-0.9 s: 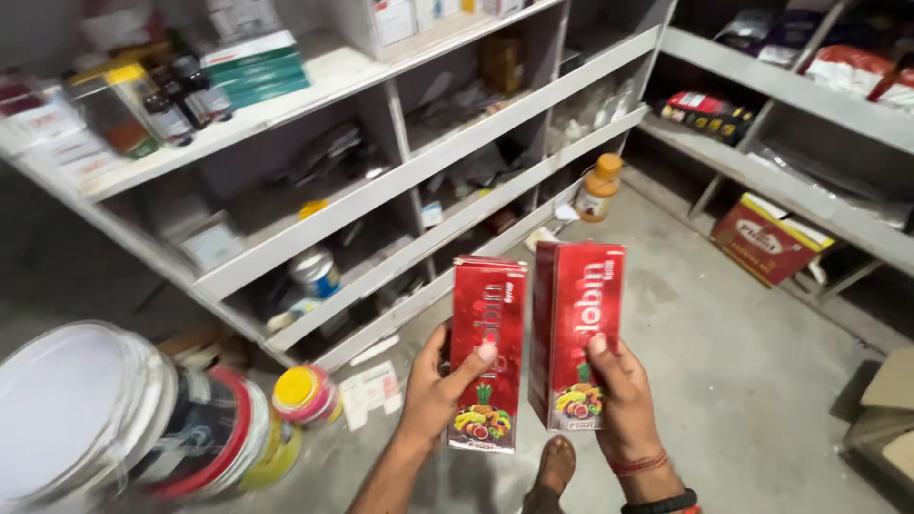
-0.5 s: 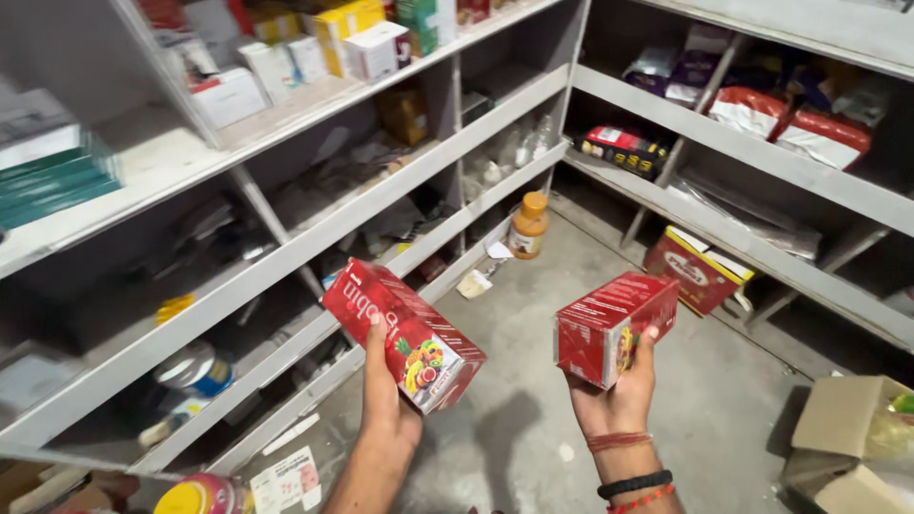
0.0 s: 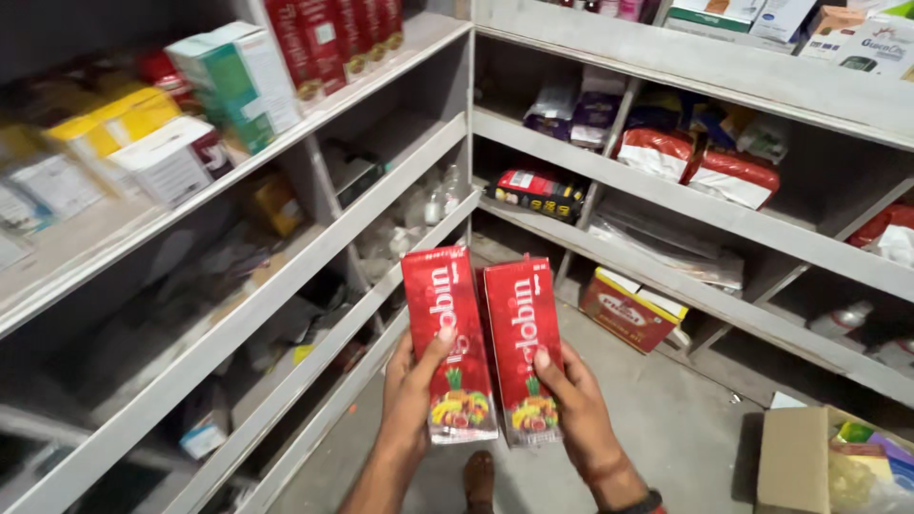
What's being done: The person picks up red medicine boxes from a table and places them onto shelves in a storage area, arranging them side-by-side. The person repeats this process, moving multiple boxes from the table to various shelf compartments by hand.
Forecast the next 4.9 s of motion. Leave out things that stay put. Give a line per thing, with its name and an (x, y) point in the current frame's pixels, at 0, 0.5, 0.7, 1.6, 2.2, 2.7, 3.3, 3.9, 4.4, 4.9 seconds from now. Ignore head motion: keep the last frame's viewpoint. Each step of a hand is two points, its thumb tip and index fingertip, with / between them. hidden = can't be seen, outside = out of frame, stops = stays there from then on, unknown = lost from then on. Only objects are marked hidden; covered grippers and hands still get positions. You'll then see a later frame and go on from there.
red Iglobin syrup box: (523, 347) (559, 88) (552, 47) outside outside outside outside hidden hidden hidden
red Iglobin syrup box: (448, 343) (518, 107) (516, 70) (409, 12) outside (390, 18) outside outside outside hidden
left hand: (446, 334)/(448, 317) (520, 126)/(504, 112) (518, 89)/(501, 80) (415, 25)/(383, 22) (403, 14)/(362, 14) (403, 35)/(359, 37) outside outside (401, 6)/outside (412, 107)/(404, 110)
right hand: (547, 352)/(528, 336) (563, 138)/(553, 138) (550, 93)/(541, 97) outside (390, 21)/(387, 7) (348, 26)/(345, 26) (435, 37)/(411, 25) (371, 20)/(364, 8) outside/(392, 3) (397, 77)/(398, 89)

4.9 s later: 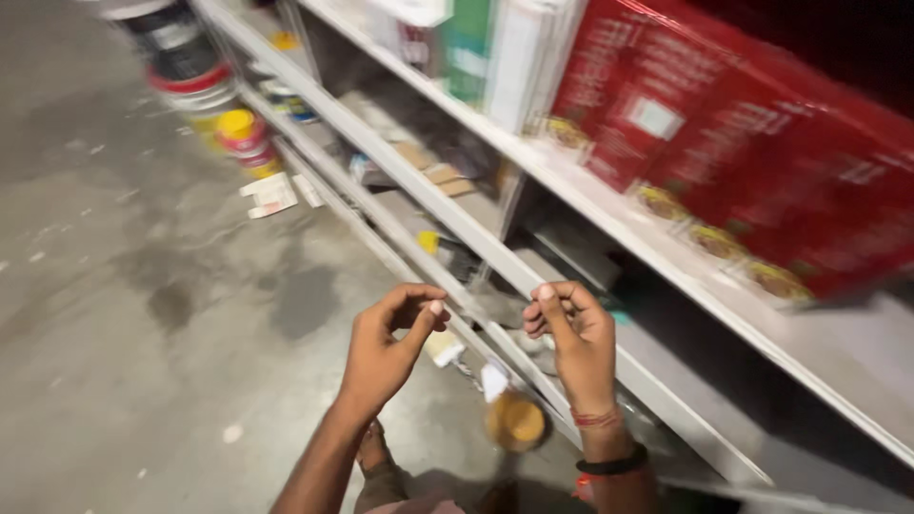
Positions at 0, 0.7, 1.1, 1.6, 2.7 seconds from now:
left hand: (436, 310)/(442, 297) outside outside outside outside
right hand: (546, 291)/(533, 297) outside/(1, 232) outside outside outside

